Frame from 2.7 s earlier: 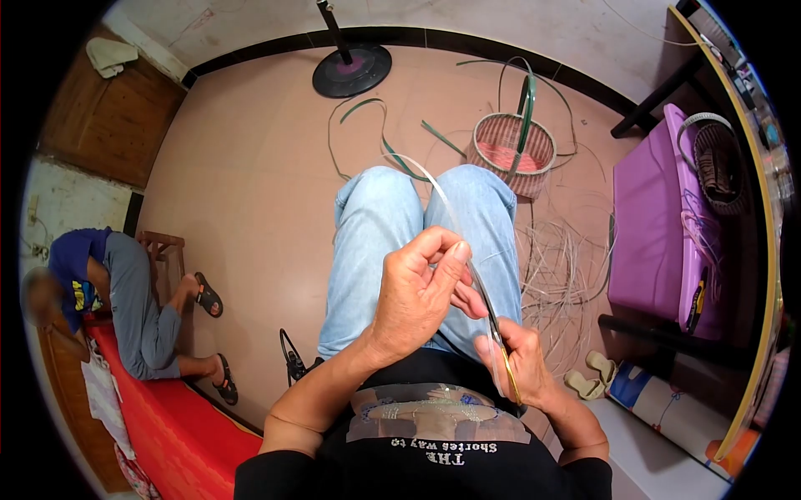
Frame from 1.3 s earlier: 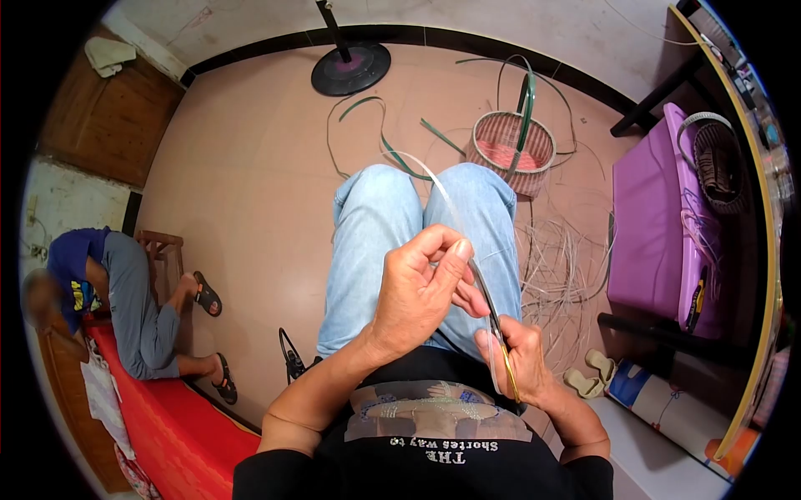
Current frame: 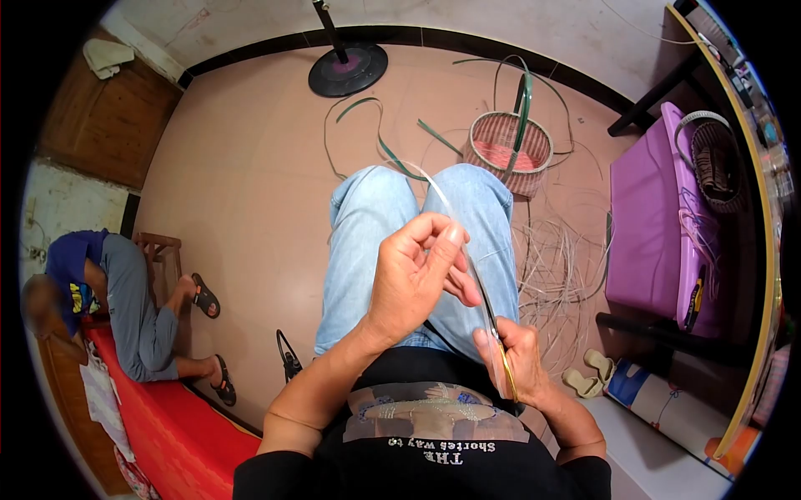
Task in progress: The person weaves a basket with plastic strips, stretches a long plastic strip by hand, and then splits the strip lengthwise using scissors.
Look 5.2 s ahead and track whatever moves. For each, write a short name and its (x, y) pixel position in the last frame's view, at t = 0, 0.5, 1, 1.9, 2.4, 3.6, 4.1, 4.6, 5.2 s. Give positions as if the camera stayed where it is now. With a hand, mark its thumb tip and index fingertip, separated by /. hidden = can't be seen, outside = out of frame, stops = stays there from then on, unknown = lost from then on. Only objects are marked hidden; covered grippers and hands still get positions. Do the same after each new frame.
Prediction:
long translucent white plastic strip: (463, 241) (468, 244) (467, 245) (470, 247) (466, 249) (471, 252) (471, 253) (475, 255) (460, 252)

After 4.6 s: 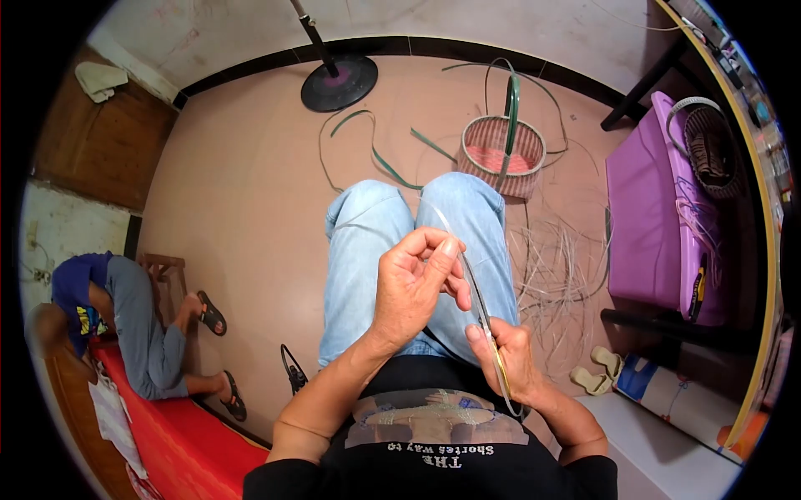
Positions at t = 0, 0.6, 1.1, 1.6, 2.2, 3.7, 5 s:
gold-handled scissors: (489, 336) (488, 342) (489, 344) (485, 343) (486, 343) (505, 287) (481, 345)
long translucent white plastic strip: (463, 264) (448, 262) (452, 268) (451, 274) (450, 274) (454, 285) (420, 261)
left hand: (452, 242)/(462, 251) (435, 247)/(446, 244) (436, 248)/(447, 252) (437, 254)/(446, 260) (439, 255)/(450, 262) (438, 261)/(447, 278) (435, 266)/(436, 274)
right hand: (466, 330)/(488, 349) (467, 345)/(488, 360) (467, 345)/(491, 357) (464, 348)/(486, 359) (464, 344)/(485, 359) (484, 307)/(489, 331) (459, 353)/(486, 364)

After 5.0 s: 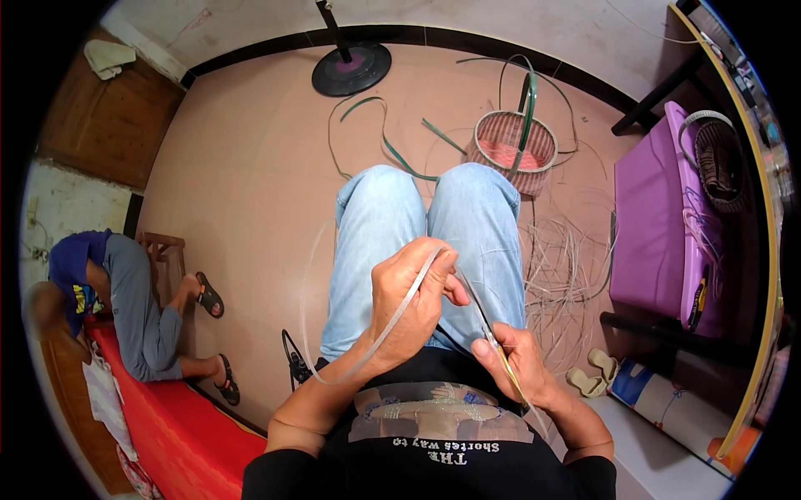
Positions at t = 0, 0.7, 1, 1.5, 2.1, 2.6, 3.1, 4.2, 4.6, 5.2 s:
gold-handled scissors: (492, 339) (494, 339) (497, 340) (495, 340) (495, 340) (495, 341) (497, 342) (497, 343) (523, 295) (527, 307)
long translucent white plastic strip: (439, 250) (443, 249) (447, 254) (452, 255) (454, 255) (447, 249) (441, 244) (451, 237) (468, 270) (466, 281)
left hand: (455, 256)/(455, 264) (459, 258)/(460, 264) (464, 258)/(462, 264) (462, 258)/(462, 263) (463, 258)/(461, 263) (462, 255)/(461, 266) (462, 255)/(460, 265) (462, 246)/(463, 267) (469, 258)/(470, 280) (424, 203)/(431, 219)
right hand: (471, 346)/(495, 359) (472, 346)/(498, 357) (472, 345)/(499, 357) (473, 345)/(502, 357) (473, 347)/(503, 358) (472, 345)/(502, 359) (472, 343)/(498, 360) (477, 339)/(493, 354) (505, 307)/(498, 334) (507, 335)/(508, 352)

